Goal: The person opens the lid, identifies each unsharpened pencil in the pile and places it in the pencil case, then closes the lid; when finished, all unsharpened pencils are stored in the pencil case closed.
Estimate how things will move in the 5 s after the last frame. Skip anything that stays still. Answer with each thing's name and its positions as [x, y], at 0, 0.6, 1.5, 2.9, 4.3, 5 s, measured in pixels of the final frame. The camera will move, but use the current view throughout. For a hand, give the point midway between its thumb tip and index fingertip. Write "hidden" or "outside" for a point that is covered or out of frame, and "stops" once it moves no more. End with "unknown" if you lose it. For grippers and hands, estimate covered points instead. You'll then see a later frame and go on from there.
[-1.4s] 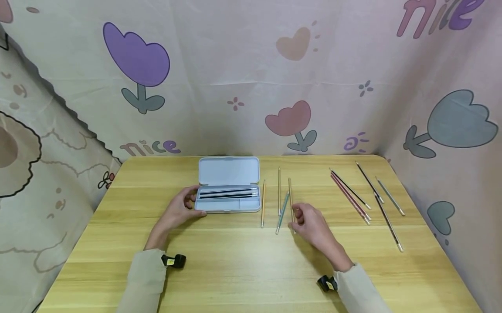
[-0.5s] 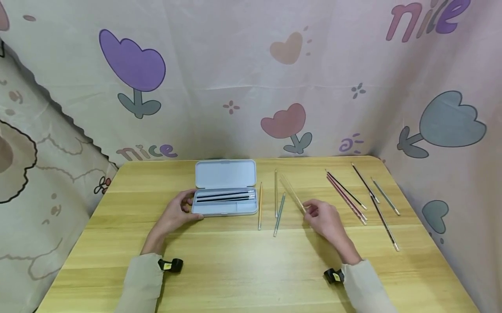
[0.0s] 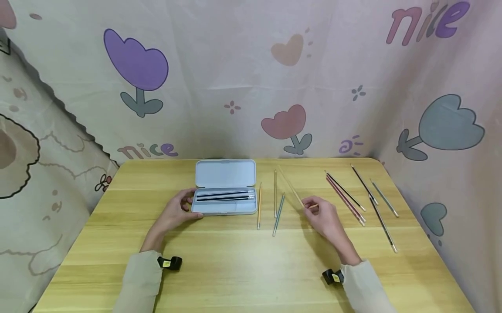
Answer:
yellow pencil: [295, 193] [267, 192] [230, 189] [225, 196] stops
right hand: [299, 208] [280, 202] [247, 190] [239, 191] [324, 205] [359, 213]

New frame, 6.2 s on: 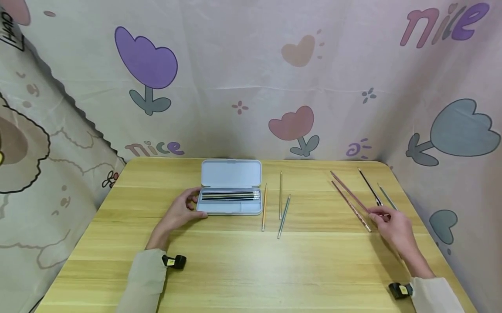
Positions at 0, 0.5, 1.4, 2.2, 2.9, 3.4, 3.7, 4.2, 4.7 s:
red pencil: [353, 196] [334, 191] [283, 194] [247, 192] [231, 195] stops
right hand: [368, 215] [349, 210] [303, 204] [266, 196] [248, 197] [248, 199] [250, 198] [261, 196] [279, 201]

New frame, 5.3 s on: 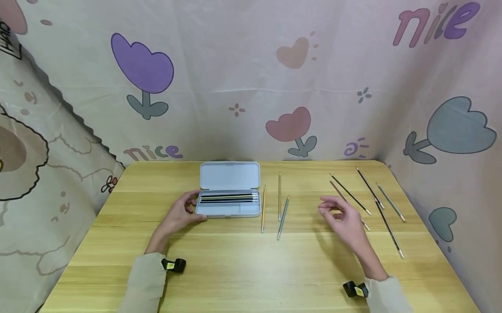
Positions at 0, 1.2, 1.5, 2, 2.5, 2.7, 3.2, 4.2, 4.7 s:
red pencil: [346, 201] [349, 205] [349, 206] [344, 206] [330, 203] [317, 200] [284, 198] [242, 192] [230, 193]
right hand: [317, 207] [362, 224] [360, 226] [358, 225] [343, 224] [330, 221] [300, 214] [260, 198] [249, 197]

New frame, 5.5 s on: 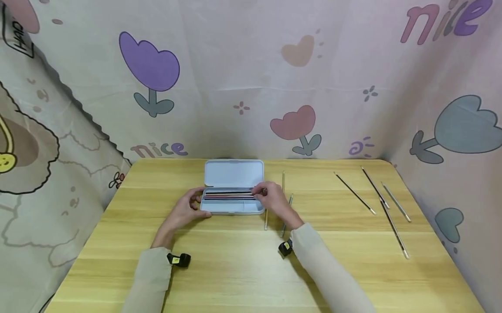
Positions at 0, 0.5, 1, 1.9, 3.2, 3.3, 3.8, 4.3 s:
light blue pencil case: [233, 188] [233, 188] [233, 188] [233, 193] [231, 199] stops
right hand: [248, 196] [260, 170] [261, 163] [256, 172] [255, 197] stops

